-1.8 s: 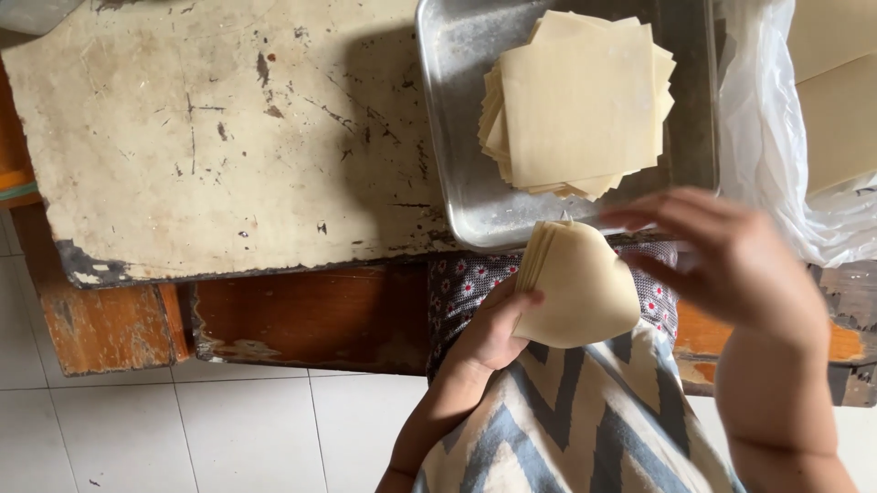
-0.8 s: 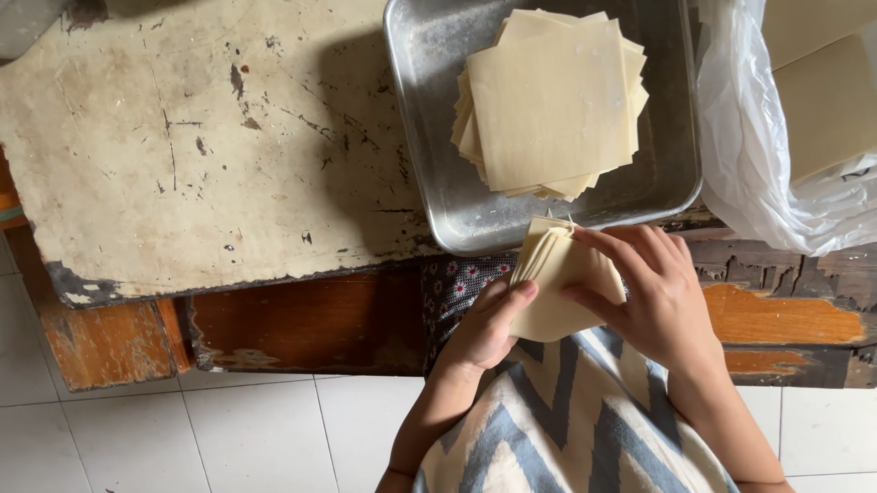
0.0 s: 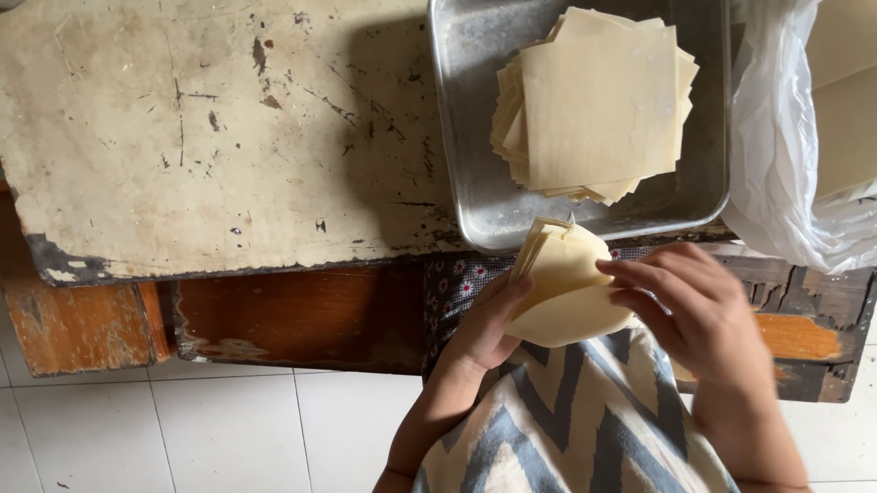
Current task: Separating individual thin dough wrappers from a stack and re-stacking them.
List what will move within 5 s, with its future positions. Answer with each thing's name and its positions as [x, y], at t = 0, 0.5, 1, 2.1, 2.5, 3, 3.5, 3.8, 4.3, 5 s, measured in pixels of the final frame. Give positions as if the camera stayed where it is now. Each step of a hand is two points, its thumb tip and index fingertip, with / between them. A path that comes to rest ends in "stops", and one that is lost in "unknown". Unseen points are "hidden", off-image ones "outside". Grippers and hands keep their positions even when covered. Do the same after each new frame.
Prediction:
stack of dough wrappers: [559, 267] [561, 289] [562, 291] [598, 269] [582, 288] [588, 310] [579, 286] [579, 285] [602, 301] [604, 303]
square dough wrapper: [573, 314] [593, 157] [591, 100] [591, 100] [591, 100] [591, 100] hidden hidden hidden hidden
square dough wrapper: hidden hidden hidden hidden [629, 272] [658, 225] [600, 109] stops
left hand: [530, 281]/[547, 265] [525, 285]/[550, 269] [524, 288]/[546, 279] [560, 266]/[596, 253] [551, 265]/[577, 246] [542, 268]/[567, 261] [533, 268]/[562, 252] [534, 270]/[565, 257] [567, 289]/[590, 278] [578, 287]/[602, 273]
right hand: [614, 295]/[611, 276] [629, 58]/[633, 81] [612, 14]/outside [586, 350]/[585, 320] [689, 314]/[683, 315] [768, 192]/[787, 213] [684, 71]/[695, 36] [620, 239]/[617, 195] [642, 244]/[647, 244] [628, 263]/[633, 243]

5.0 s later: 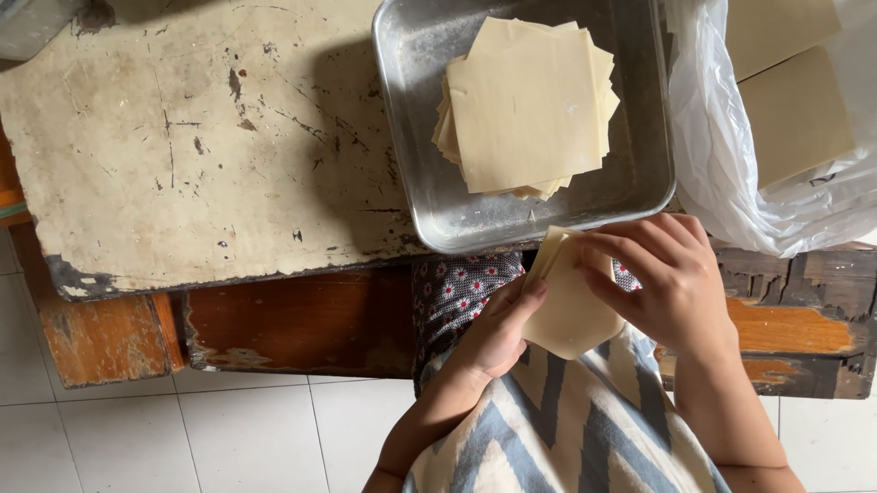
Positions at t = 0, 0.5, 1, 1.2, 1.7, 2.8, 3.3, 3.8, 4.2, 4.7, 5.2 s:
stack of dough wrappers: [569, 299] [570, 299] [571, 299] [570, 299] [564, 291] [561, 276] [561, 284] [545, 268] [502, 272] [503, 281] [508, 281]
square dough wrapper: hidden hidden hidden hidden hidden hidden hidden [581, 297] [618, 260] [535, 137] [526, 109]
left hand: [541, 284]/[568, 270] [542, 284]/[568, 281] [546, 289]/[561, 302] [546, 289]/[543, 316] [528, 283]/[555, 273] [529, 269]/[555, 260] [538, 287]/[559, 285] [528, 288]/[555, 293] [468, 281]/[492, 270] [469, 290]/[494, 281] [474, 288]/[499, 281]
right hand: [581, 257]/[582, 238] [578, 259]/[581, 256] [590, 265]/[598, 260] [592, 267]/[596, 260] [637, 226]/[649, 190] [576, 329]/[586, 326] [546, 354]/[583, 258] [602, 300]/[625, 249] [640, 262]/[676, 224] [528, 93]/[525, 40] [534, 94]/[535, 43]

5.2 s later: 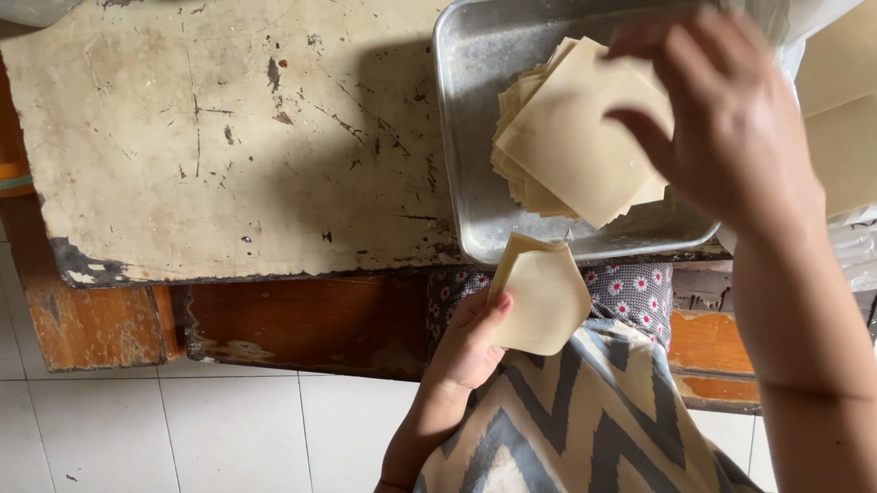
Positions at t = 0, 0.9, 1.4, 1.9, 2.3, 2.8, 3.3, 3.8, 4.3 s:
stack of dough wrappers: [540, 294] [586, 284] [589, 285] [587, 298] [575, 297] [566, 308] [563, 303] [568, 307] [593, 304]
square dough wrapper: hidden hidden hidden [660, 315] [747, 294] [589, 118] [598, 124] [586, 125] [586, 125]
left hand: [506, 299]/[529, 293] [551, 284]/[577, 267] [560, 291]/[577, 273] [568, 298]/[586, 282] [555, 301]/[565, 311] [547, 312]/[557, 322] [541, 306]/[559, 300] [539, 308]/[558, 296] [561, 305]/[583, 299]
right hand: [599, 113]/[611, 63] [589, 354]/[591, 322] [606, 347]/[606, 337] [726, 331]/[725, 327] [842, 296]/[844, 298] [680, 74]/[639, 82] [683, 82]/[679, 32] [690, 184]/[706, 165] [613, 369]/[639, 256]

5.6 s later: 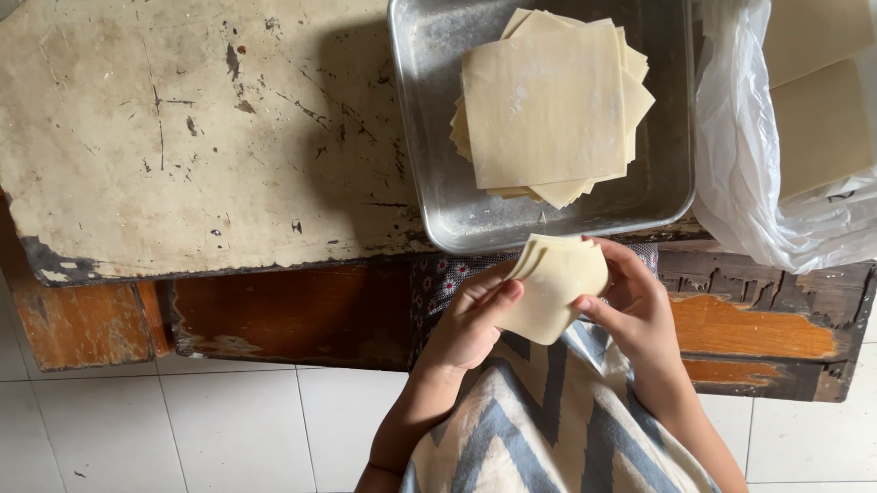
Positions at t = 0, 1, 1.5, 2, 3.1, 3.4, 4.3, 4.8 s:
stack of dough wrappers: [551, 288] [504, 284] [505, 285] [517, 294] [554, 304] hidden hidden hidden
square dough wrapper: hidden [573, 120] [566, 110] [545, 109] [545, 109] [545, 109] hidden hidden
square dough wrapper: hidden hidden hidden hidden [582, 294] [622, 269] [539, 122] [540, 117]
left hand: [517, 291]/[539, 257] [470, 283]/[486, 259] [469, 281]/[487, 258] [477, 286]/[497, 262] [522, 294]/[546, 268] [502, 284]/[521, 263] [471, 281]/[489, 265] [473, 285]/[484, 276]
right hand: [572, 309]/[590, 248] [575, 29]/[580, 28] [568, 15]/[567, 11] [566, 120]/[561, 62] [594, 310]/[606, 268] [656, 269]/[667, 252] [586, 63]/[600, 25] [584, 55]/outside

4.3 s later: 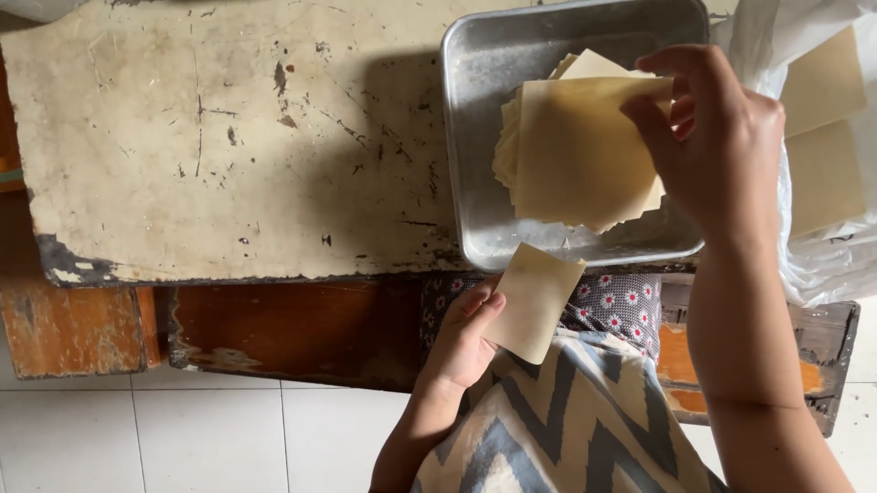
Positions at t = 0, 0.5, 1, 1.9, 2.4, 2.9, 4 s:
square dough wrapper: [533, 303] [533, 305] [582, 356] [579, 142] [576, 130] stops
stack of dough wrappers: hidden hidden [824, 76] [824, 76] [824, 76] [824, 76] [802, 67]
left hand: [502, 298]/[518, 283] [503, 301]/[514, 293] [543, 350]/[560, 327] [509, 289]/[514, 232] [515, 296]/[532, 249] [644, 165]/[644, 76] [664, 120]/[648, 45]
right hand: [632, 102]/[651, 70] [633, 94]/[678, 43] [640, 354]/[592, 284] [617, 101]/[624, 89] [595, 172]/[602, 104] [866, 156]/outside [818, 77]/[861, 58]

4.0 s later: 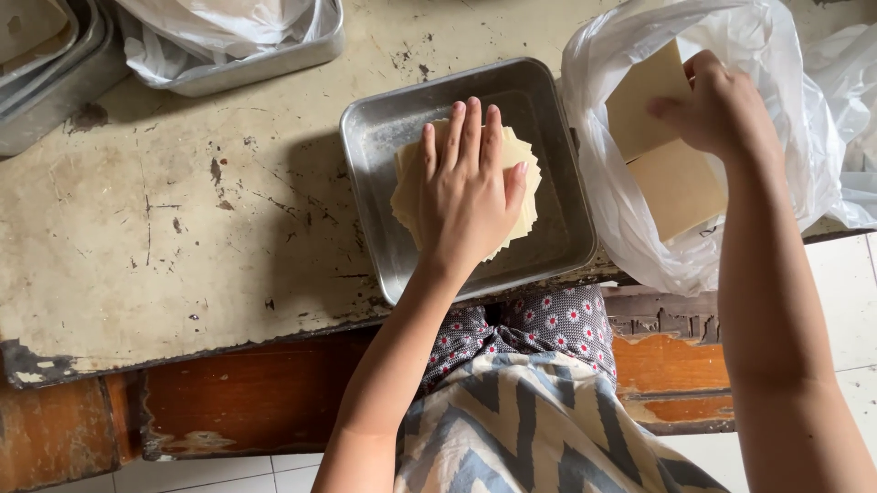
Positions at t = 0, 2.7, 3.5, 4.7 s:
stack of dough wrappers: [647, 101] [610, 327] [561, 340] [538, 321]
left hand: [523, 163]/[494, 108] [529, 271]/[606, 280] [512, 288]/[592, 293] [521, 317]/[574, 264]
right hand: [658, 108]/[689, 88] [631, 327]/[628, 304] [582, 298]/[574, 287] [628, 321]/[608, 327]

